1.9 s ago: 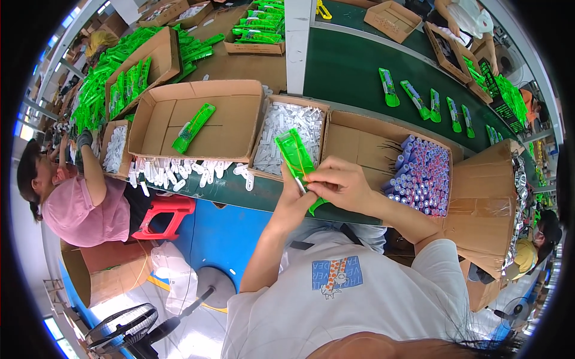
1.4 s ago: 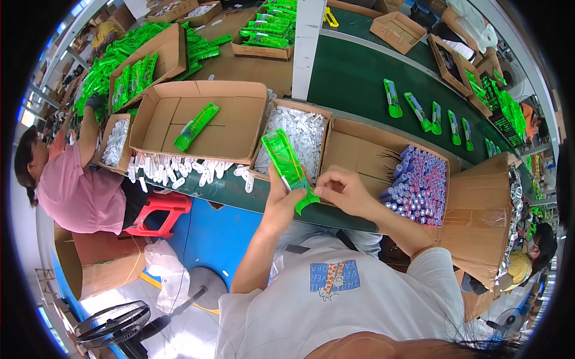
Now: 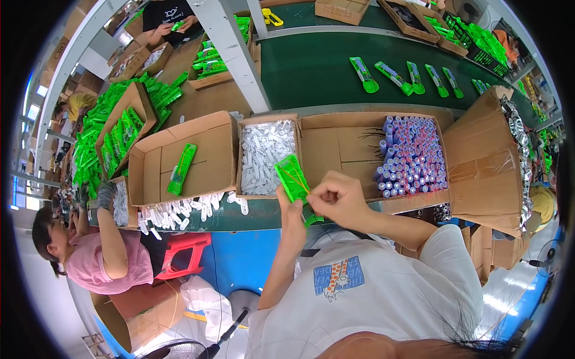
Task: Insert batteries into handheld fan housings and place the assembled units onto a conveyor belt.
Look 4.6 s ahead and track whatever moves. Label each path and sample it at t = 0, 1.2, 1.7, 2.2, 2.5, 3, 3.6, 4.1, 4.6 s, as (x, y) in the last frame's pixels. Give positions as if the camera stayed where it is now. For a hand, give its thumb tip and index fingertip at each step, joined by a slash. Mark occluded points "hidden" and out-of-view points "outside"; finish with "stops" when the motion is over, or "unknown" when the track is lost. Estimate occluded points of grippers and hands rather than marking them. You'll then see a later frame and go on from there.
green fan housing: (296, 185) (243, 204) (248, 209) (258, 201) (267, 199) (297, 166) (351, 73) stops
green fan housing: (182, 169) (182, 169) (182, 169) (182, 169) (182, 169) (182, 169) (178, 169) (255, 170) (279, 176)
purple battery: hidden (240, 196) (246, 202) (254, 192) (267, 189) (298, 157) (349, 67) stops
small white plastic strip: hidden hidden (270, 170) (267, 179) (254, 173) (285, 139) hidden hidden hidden
left hand: (301, 198)/(294, 178) (257, 209)/(251, 191) (263, 208)/(248, 194) (267, 197)/(251, 182) (274, 195)/(270, 183) (307, 164)/(299, 155) (179, 176)/(172, 163) (264, 171)/(258, 158) (285, 181)/(276, 170)
right hand: (311, 198)/(313, 197) (273, 167)/(266, 165) (280, 169)/(274, 163) (269, 177)/(288, 171) (260, 169)/(270, 162) (290, 138)/(303, 138) (354, 50)/(351, 48) (282, 161)/(277, 162) (324, 162)/(336, 155)

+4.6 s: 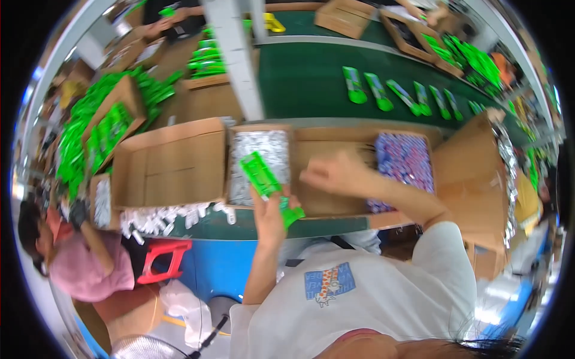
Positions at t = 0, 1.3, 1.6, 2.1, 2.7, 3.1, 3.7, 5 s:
green fan housing: (270, 187) (303, 201) (283, 196) (281, 200) (238, 223) (267, 222) (281, 211) (285, 209)
purple battery: hidden (298, 187) (273, 188) (273, 191) (223, 217) (258, 214) (273, 201) (286, 214)
small white plastic strip: hidden hidden hidden hidden (246, 187) (256, 179) (266, 178) (281, 190)
left hand: (276, 192)/(268, 180) (314, 206)/(305, 184) (294, 204)/(284, 182) (293, 206)/(282, 183) (238, 221)/(241, 208) (270, 219)/(271, 212) (281, 209)/(280, 194) (298, 214)/(290, 195)
right hand: (316, 174)/(328, 168) (324, 193)/(306, 191) (296, 188)/(277, 182) (297, 200)/(276, 183) (257, 185)/(250, 183) (262, 180)/(258, 176) (271, 174)/(270, 171) (292, 218)/(301, 216)

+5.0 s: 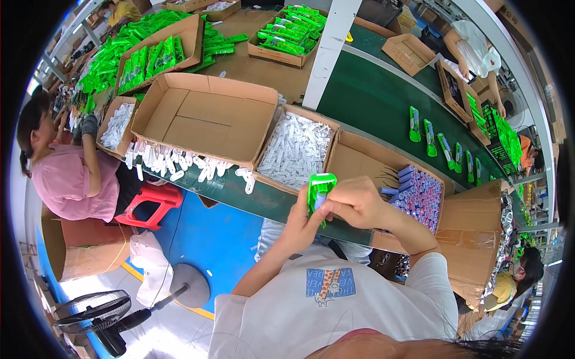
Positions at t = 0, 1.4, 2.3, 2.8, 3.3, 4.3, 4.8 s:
green fan housing: (319, 196) (321, 206) (329, 188) (409, 124) (419, 124) stops
purple battery: (320, 200) (324, 215) (326, 176) (411, 117) (421, 119) stops
small white plastic strip: (320, 178) (323, 188) (316, 158) (411, 110) hidden hidden hidden
empty shallow cardboard tray: (205, 118) (205, 118) (205, 118) (205, 118) (205, 118) (169, 7) (170, 21)
left hand: (326, 205)/(322, 186) (333, 219)/(317, 190) (326, 182)/(319, 164) (333, 194)/(337, 189) (242, 186)/(228, 177) (138, 44)/(130, 55) (176, 64)/(175, 69)
right hand: (326, 205)/(331, 207) (325, 211)/(342, 209) (336, 196)/(334, 189) (409, 119)/(413, 122) (343, 77)/(351, 52) (312, 48)/(323, 37) (319, 55)/(331, 42)

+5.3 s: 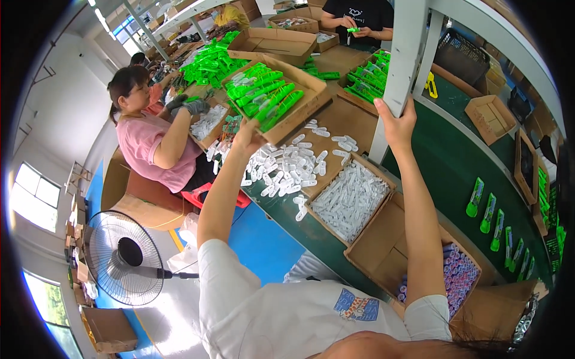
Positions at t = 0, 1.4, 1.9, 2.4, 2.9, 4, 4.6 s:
cardboard tray of green housings: (273, 97) (300, 138) (301, 133) (300, 127) (303, 109) (300, 114) (296, 124)
pile of white oval plastic parts: (286, 167) (291, 185) (291, 176) (280, 173) (276, 173) hidden hidden
left hand: (259, 118)/(257, 113) (279, 159)/(262, 147) (285, 186)/(262, 173) (303, 161)/(291, 146) (279, 185)/(275, 177) (304, 161)/(301, 152) (304, 184)/(297, 164)
right hand: (379, 100)/(392, 91) (393, 101)/(402, 96) (354, 123)/(355, 116) (339, 108)/(347, 113) (351, 102)/(360, 110) (354, 107)/(360, 114) (348, 112)/(357, 122)

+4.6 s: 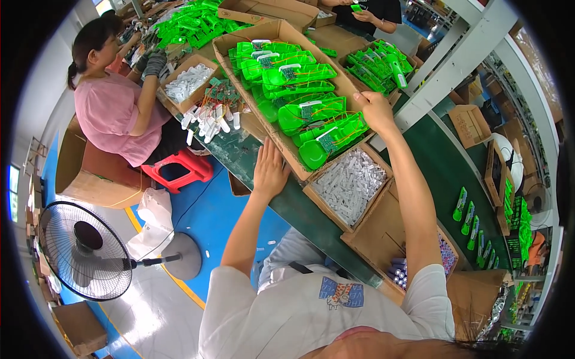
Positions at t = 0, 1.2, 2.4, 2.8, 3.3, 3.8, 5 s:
green fan housing: hidden hidden (400, 234) (387, 238) (377, 235) (340, 212) (347, 217)
purple battery: hidden hidden (427, 253) (411, 245) (400, 231) (347, 202) (353, 209)
cardboard tray of green housings: (294, 96) (273, 122) stops
left hand: (290, 164)/(284, 141) (247, 148)/(255, 145) (366, 233)/(370, 214) (367, 244)/(373, 227) (367, 244)/(373, 225) (334, 224)/(334, 208) (343, 218)/(339, 208)
right hand: (355, 93)/(361, 106) (346, 137)/(343, 131) (376, 243)/(382, 244) (402, 243)/(404, 235) (382, 240)/(382, 247) (348, 199)/(354, 199) (361, 199)/(365, 197)

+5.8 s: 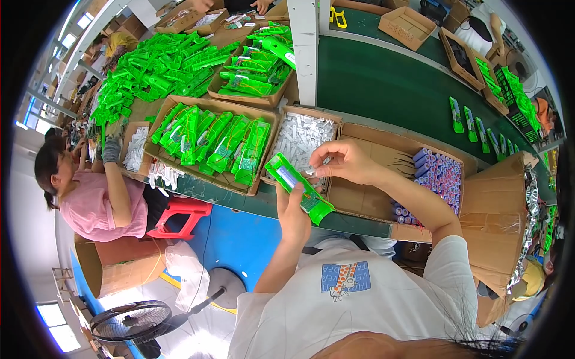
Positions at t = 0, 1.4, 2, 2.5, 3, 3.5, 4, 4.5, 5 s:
green fan housing: (298, 188) (410, 90) (428, 109) stops
green fan housing: hidden hidden (312, 165) (321, 182) (346, 194) (335, 198) (331, 216) (296, 201) (305, 196)
purple battery: (288, 179) (414, 81) (428, 103) stops
purple battery: hidden hidden hidden hidden (363, 168) (336, 189) (335, 210) (292, 188) (305, 187)
left hand: (299, 183)/(292, 171) (257, 163)/(252, 146) (327, 181)/(315, 154) (327, 191)/(328, 175) (351, 203)/(352, 188) (340, 210)/(340, 188) (333, 221)/(328, 201) (294, 197)/(300, 191) (312, 198)/(306, 187)
right hand: (317, 174)/(313, 163) (422, 76)/(419, 73) (338, 171)/(335, 167) (395, 189)/(402, 180) (376, 191)/(374, 175) (354, 191)/(342, 187) (304, 185)/(317, 196) (308, 158)/(305, 155) (306, 169)/(308, 161)

